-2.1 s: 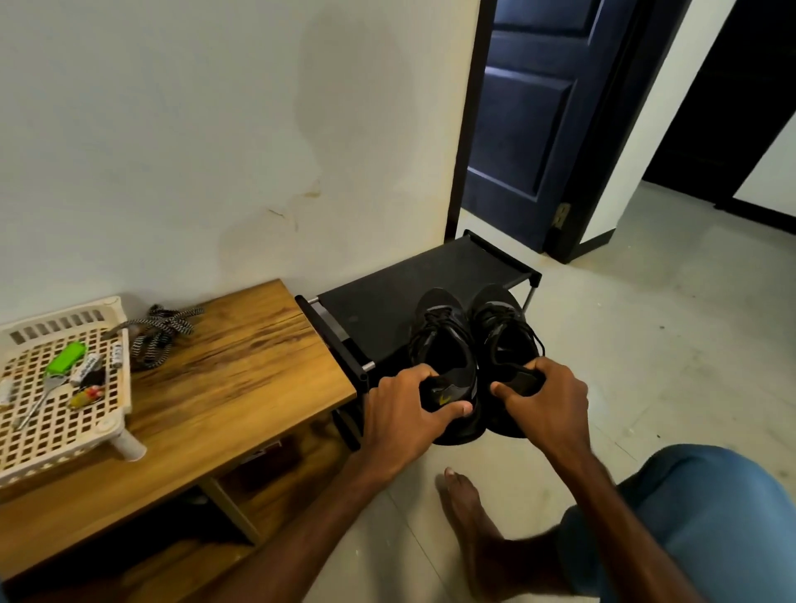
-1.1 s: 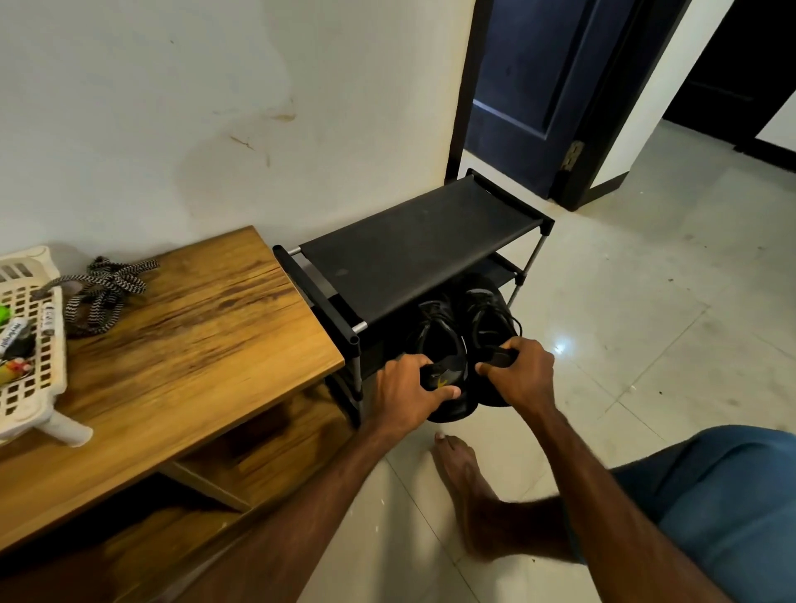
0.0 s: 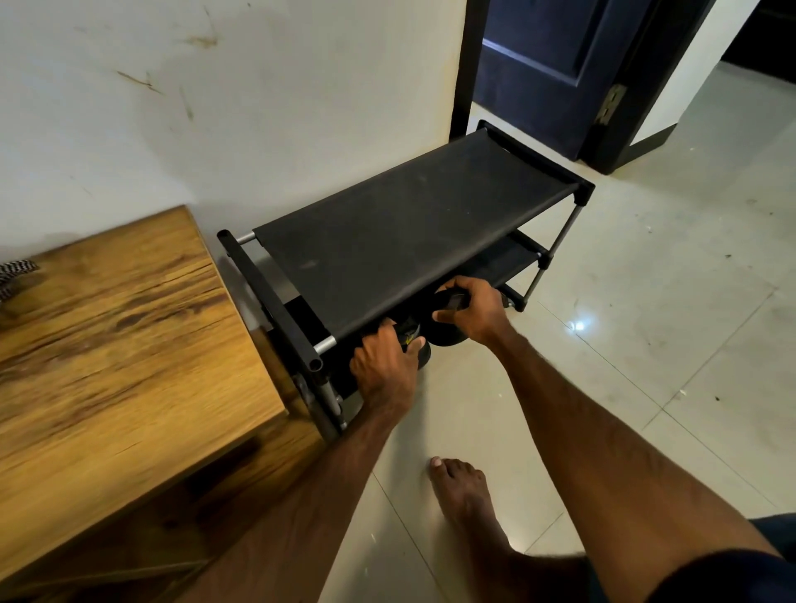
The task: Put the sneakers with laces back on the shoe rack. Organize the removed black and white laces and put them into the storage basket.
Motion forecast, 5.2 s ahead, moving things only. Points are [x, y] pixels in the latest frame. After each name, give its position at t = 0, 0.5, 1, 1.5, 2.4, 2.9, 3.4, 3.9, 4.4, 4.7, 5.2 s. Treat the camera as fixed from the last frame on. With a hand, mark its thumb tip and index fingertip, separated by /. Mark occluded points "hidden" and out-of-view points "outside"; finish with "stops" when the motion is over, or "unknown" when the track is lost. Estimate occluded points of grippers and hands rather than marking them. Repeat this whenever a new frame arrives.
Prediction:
black sneaker: [409, 341] [412, 340] hidden hidden hidden [179, 405] stops
black sneaker: [445, 318] [449, 317] [438, 326] [424, 339] stops
black and white striped shoelace: [15, 270] [15, 270] [15, 270] [15, 270] [135, 280] [25, 206] outside [49, 206] outside outside [32, 246]
left hand: [421, 338]/[389, 325] [421, 339]/[394, 329] [407, 383]/[401, 349] [16, 378]/[43, 365] outside outside outside outside outside outside outside
right hand: [434, 318]/[439, 296] [447, 319]/[445, 291] [440, 338]/[429, 319] [119, 358]/[88, 332] [77, 302]/[78, 277] outside outside outside outside outside outside

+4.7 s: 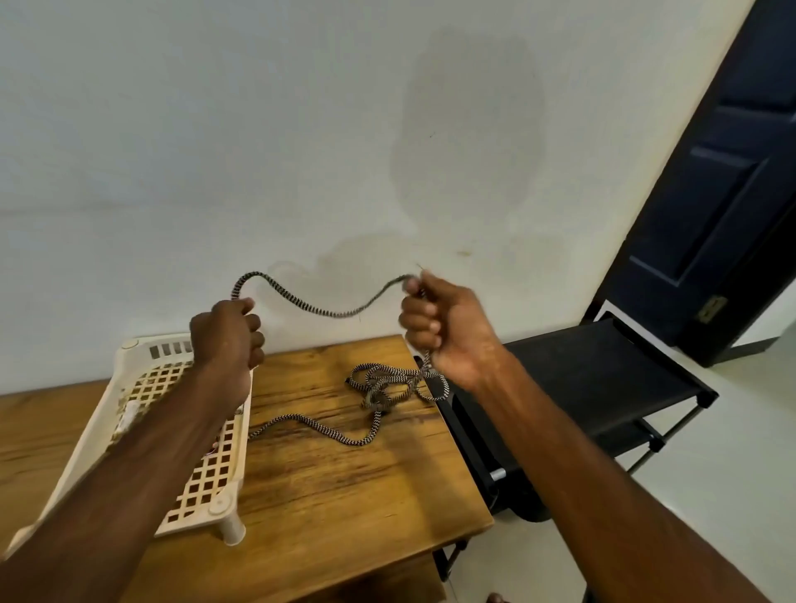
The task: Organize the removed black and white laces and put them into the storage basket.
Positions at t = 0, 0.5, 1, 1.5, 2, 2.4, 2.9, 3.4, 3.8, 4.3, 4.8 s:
black and white striped shoelace: [361, 308] [363, 361] [337, 342] [350, 349] [343, 345] [337, 353] [350, 351] [335, 342] [348, 347] [318, 349] [348, 352]
left hand: [241, 316]/[255, 304] [346, 322]/[339, 347] [350, 325]/[370, 294] [335, 355]/[367, 358] [355, 323]/[380, 306] [342, 339]/[367, 338] [363, 319]/[389, 322] [336, 331]/[359, 328] [362, 311]/[387, 325] [329, 327]/[349, 324] [372, 323]/[401, 340]
right hand: [415, 278]/[406, 291] [363, 343]/[357, 350] [335, 367]/[330, 388] [371, 338]/[366, 361] [351, 369]/[345, 386] [356, 355]/[352, 379] [373, 345]/[367, 358] [354, 354]/[347, 376] [376, 328]/[376, 355] [346, 367]/[338, 395] [382, 324]/[376, 345]

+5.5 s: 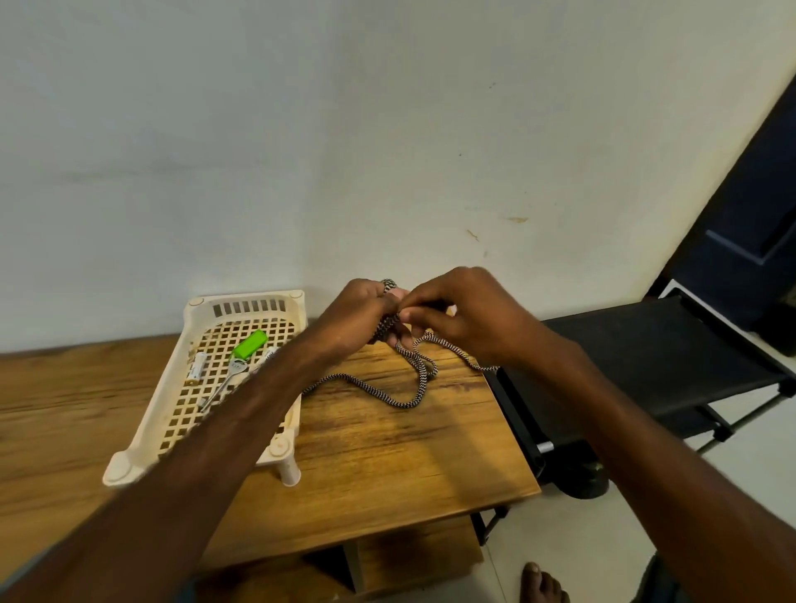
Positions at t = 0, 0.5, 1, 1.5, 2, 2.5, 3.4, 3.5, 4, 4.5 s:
black and white striped shoelace: [388, 316] [389, 317] [375, 328] [334, 328] [280, 316] [288, 328] [277, 323] stops
black and white striped shoelace: [414, 398] [414, 398] [414, 398] [414, 398] [414, 398] [414, 398] [414, 398] [414, 398] [414, 360] [417, 343]
left hand: [398, 286]/[414, 317] [400, 268]/[389, 335] [374, 287]/[371, 329] [328, 269]/[332, 295] [237, 289]/[228, 299] [245, 343]/[242, 329] [300, 323]/[308, 310] [321, 325]/[334, 313] [402, 327]/[405, 356] [430, 305]/[460, 288]
right hand: [406, 311]/[397, 317] [409, 310]/[407, 302] [391, 301]/[383, 299] [338, 302]/[337, 289] [281, 295]/[284, 294] [270, 310]/[272, 304] [345, 346]/[349, 343] [348, 380]/[359, 370] [414, 337]/[412, 337] [437, 305]/[430, 324]

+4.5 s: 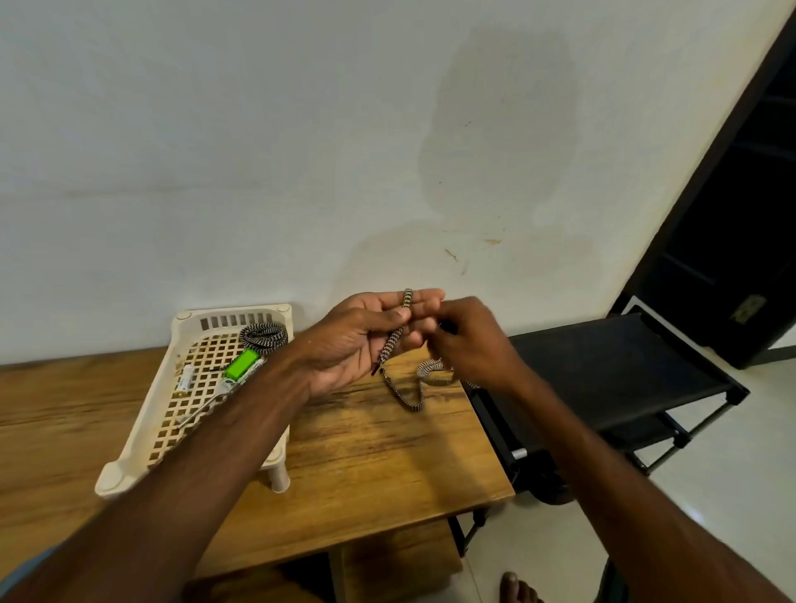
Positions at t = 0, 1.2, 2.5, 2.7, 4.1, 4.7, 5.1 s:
black and white striped shoelace: [400, 354] [415, 389] [382, 363] [398, 352] [365, 320] [374, 349] [373, 349]
left hand: [413, 318]/[440, 303] [408, 321]/[431, 334] [395, 343]/[411, 351] [406, 330]/[427, 364] [373, 290]/[397, 290] [382, 293]/[391, 359] [388, 293]/[390, 377]
right hand: [419, 319]/[413, 336] [422, 312]/[420, 331] [400, 350]/[396, 371] [420, 326]/[418, 335] [371, 363]/[364, 378] [382, 339]/[376, 330] [376, 353]/[369, 327]

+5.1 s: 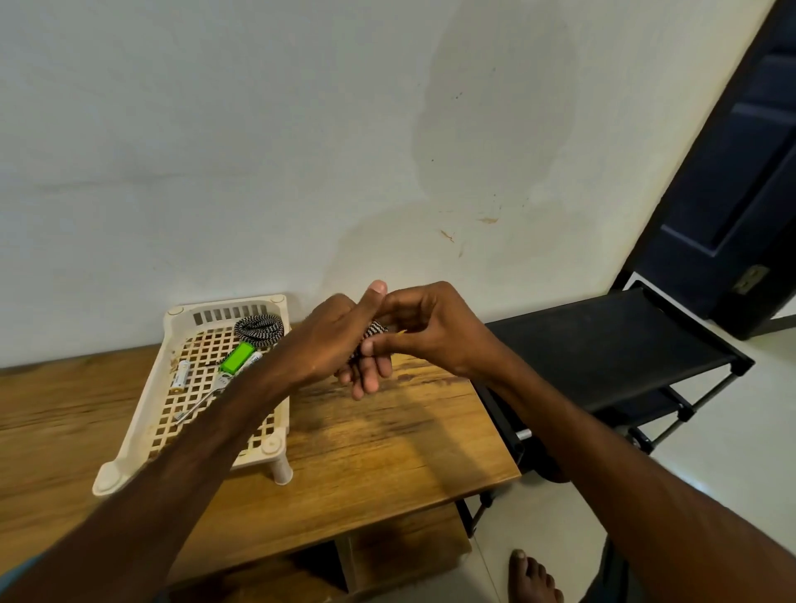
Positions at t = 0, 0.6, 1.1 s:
black and white striped shoelace: [371, 336] [321, 326] [283, 320]
left hand: [382, 277]/[388, 363] [337, 266]/[344, 306] [290, 273]/[288, 288]
right hand: [373, 339]/[365, 314] [347, 306]/[339, 298] [294, 291]/[298, 294]

